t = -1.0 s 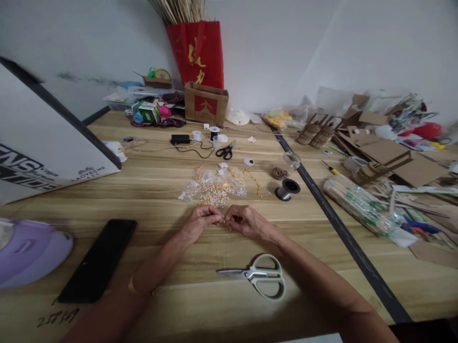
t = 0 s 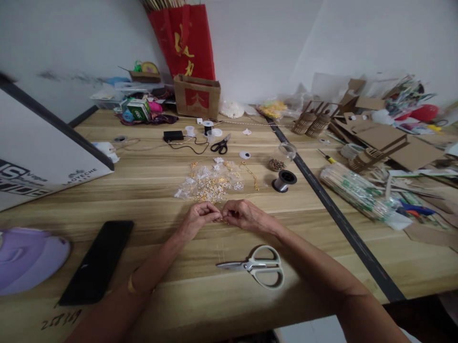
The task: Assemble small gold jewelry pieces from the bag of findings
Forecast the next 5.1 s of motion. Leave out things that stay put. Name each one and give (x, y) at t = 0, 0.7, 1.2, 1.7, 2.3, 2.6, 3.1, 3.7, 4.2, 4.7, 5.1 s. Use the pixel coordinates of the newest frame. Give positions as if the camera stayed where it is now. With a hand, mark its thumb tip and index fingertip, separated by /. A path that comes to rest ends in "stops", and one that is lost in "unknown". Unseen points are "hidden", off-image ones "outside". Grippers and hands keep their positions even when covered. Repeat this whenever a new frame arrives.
gold bead strand on clear thread: (224, 221) (223, 220) (222, 216) (219, 221) (219, 218) (218, 219) (225, 223) (227, 223) (233, 227) (222, 226) (225, 225)
left hand: (222, 216)/(219, 215) (221, 213)/(218, 215) (217, 211)/(214, 213) (217, 218)/(215, 221) (222, 221)/(218, 222) (221, 221)/(217, 221) (220, 220)/(218, 222) (217, 219)/(216, 221) (218, 225)/(221, 228) stops
right hand: (226, 218)/(225, 220) (226, 215)/(223, 216) (227, 213)/(224, 215) (226, 225)/(222, 224) (222, 220)/(221, 219) (221, 220)/(220, 219) (231, 211)/(228, 210) (251, 224)/(250, 225) (263, 225)/(263, 229) (225, 216)/(214, 216) (224, 219)/(221, 221)

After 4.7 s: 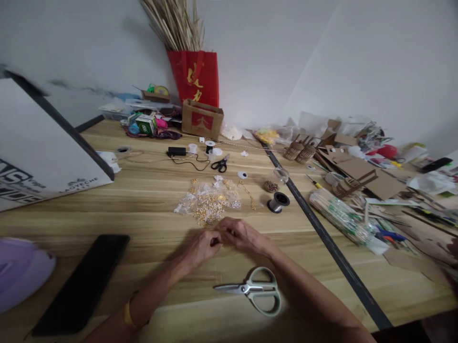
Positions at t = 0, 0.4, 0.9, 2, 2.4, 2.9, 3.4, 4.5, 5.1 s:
gold bead strand on clear thread: (223, 244) (225, 243) (220, 240) (216, 238) (214, 237) (213, 238) (213, 237) (219, 235) (219, 233)
left hand: (219, 245)/(221, 249) (218, 244)/(221, 246) (213, 242)/(213, 245) (215, 237)/(212, 239) (212, 236)/(211, 239) (210, 237)/(210, 240) (212, 238)/(211, 242) (199, 227)/(203, 229) (207, 227)/(203, 233)
right hand: (227, 234)/(217, 233) (225, 237)/(222, 239) (226, 233)/(226, 238) (217, 240)/(217, 237) (217, 237)/(216, 240) (216, 239)/(213, 240) (215, 241)/(215, 241) (218, 231)/(220, 235) (218, 229)/(220, 234)

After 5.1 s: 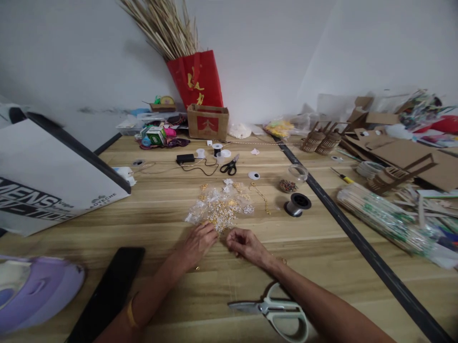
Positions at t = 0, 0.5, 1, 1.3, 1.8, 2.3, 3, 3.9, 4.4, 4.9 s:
left hand: (217, 237)/(214, 244) (214, 232)/(215, 236) (209, 224)/(209, 226) (214, 229)/(212, 233) (226, 239)/(222, 242) (229, 242)/(224, 245) (229, 245)/(225, 242) stops

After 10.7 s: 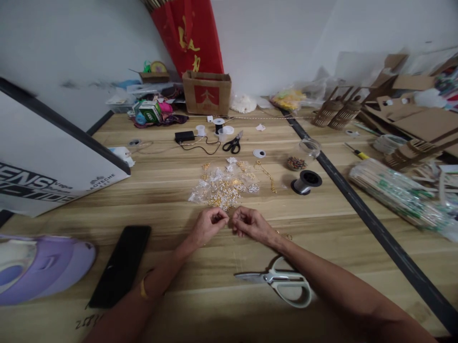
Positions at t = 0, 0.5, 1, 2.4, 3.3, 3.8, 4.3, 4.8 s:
left hand: (229, 220)/(228, 223) (229, 221)/(228, 223) (229, 220)/(228, 223) (231, 221)/(230, 222) (232, 219)/(228, 221) (233, 220)/(230, 223) (232, 221)/(229, 224) (235, 228)/(233, 230)

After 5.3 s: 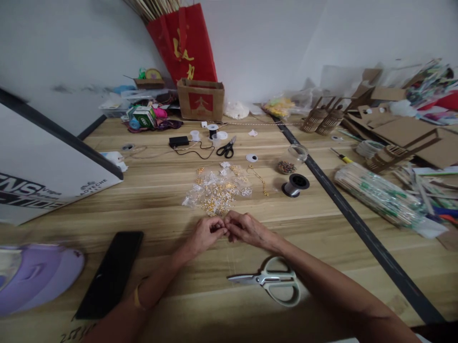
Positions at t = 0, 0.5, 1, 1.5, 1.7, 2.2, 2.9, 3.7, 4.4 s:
gold bead strand on clear thread: (227, 232) (234, 230) (235, 228) (235, 227) (235, 228) (236, 228) (233, 228) (231, 227) (230, 230)
right hand: (227, 226)/(226, 229) (247, 222)/(248, 226) (245, 221)/(246, 224) (258, 212)/(257, 216) (258, 213)/(257, 217) (255, 212)/(252, 214) (250, 221)/(248, 223) (242, 223)/(240, 225) (238, 227)/(237, 230)

